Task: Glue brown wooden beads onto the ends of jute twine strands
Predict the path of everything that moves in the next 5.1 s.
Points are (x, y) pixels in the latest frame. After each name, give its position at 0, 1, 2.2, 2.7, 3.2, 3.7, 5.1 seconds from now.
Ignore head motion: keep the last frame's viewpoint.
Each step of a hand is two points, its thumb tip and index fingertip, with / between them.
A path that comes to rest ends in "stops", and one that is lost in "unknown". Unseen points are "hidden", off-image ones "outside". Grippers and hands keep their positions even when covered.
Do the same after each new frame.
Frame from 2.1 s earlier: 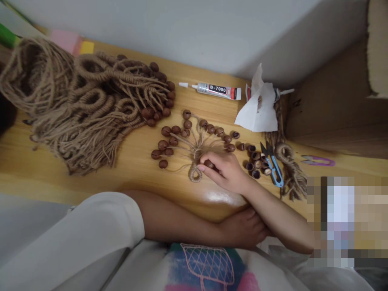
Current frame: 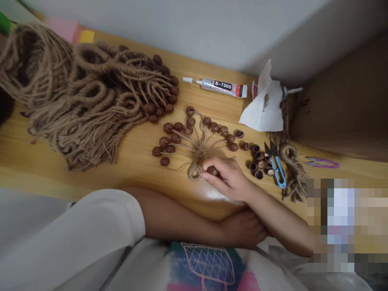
brown wooden bead: (212, 171) hidden hidden hidden hidden hidden (202, 162)
left hand: (264, 233)/(268, 227) (267, 232)/(270, 225) (265, 232)/(268, 225) (258, 232)/(259, 223) (250, 226)/(253, 217) (254, 227)/(271, 218) (259, 232)/(272, 216)
right hand: (201, 175)/(205, 175) (214, 157)/(214, 164) (216, 155)/(215, 162) (201, 168)/(202, 168) (194, 161)/(199, 164) (193, 160)/(198, 162) (190, 163)/(196, 165)

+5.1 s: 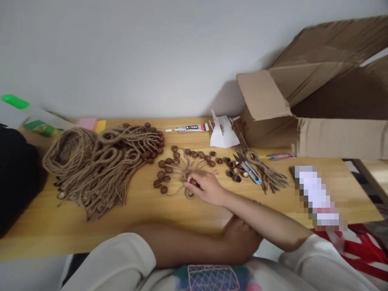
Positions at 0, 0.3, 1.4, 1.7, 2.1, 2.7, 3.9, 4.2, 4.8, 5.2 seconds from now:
left hand: (261, 232)/(266, 213) (261, 231)/(264, 213) (266, 235)/(265, 230) stops

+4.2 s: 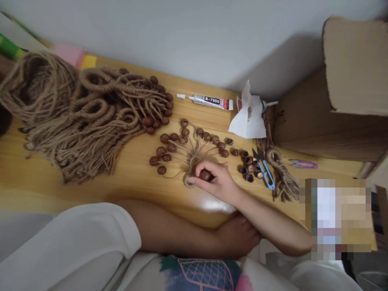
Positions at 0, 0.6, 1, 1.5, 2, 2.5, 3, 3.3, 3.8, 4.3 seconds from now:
brown wooden bead: (205, 175) (206, 176) (207, 176) (206, 173) (207, 170) (207, 171) (206, 170) (206, 170) (206, 168) (207, 166)
right hand: (188, 179)/(198, 179) (187, 180)/(195, 178) (190, 180)/(199, 182) (192, 177)/(194, 174) (193, 174)/(197, 174) (192, 174)/(199, 176) (194, 172)/(197, 174) (193, 174)/(197, 174) (196, 170)/(195, 172) (198, 167)/(196, 170)

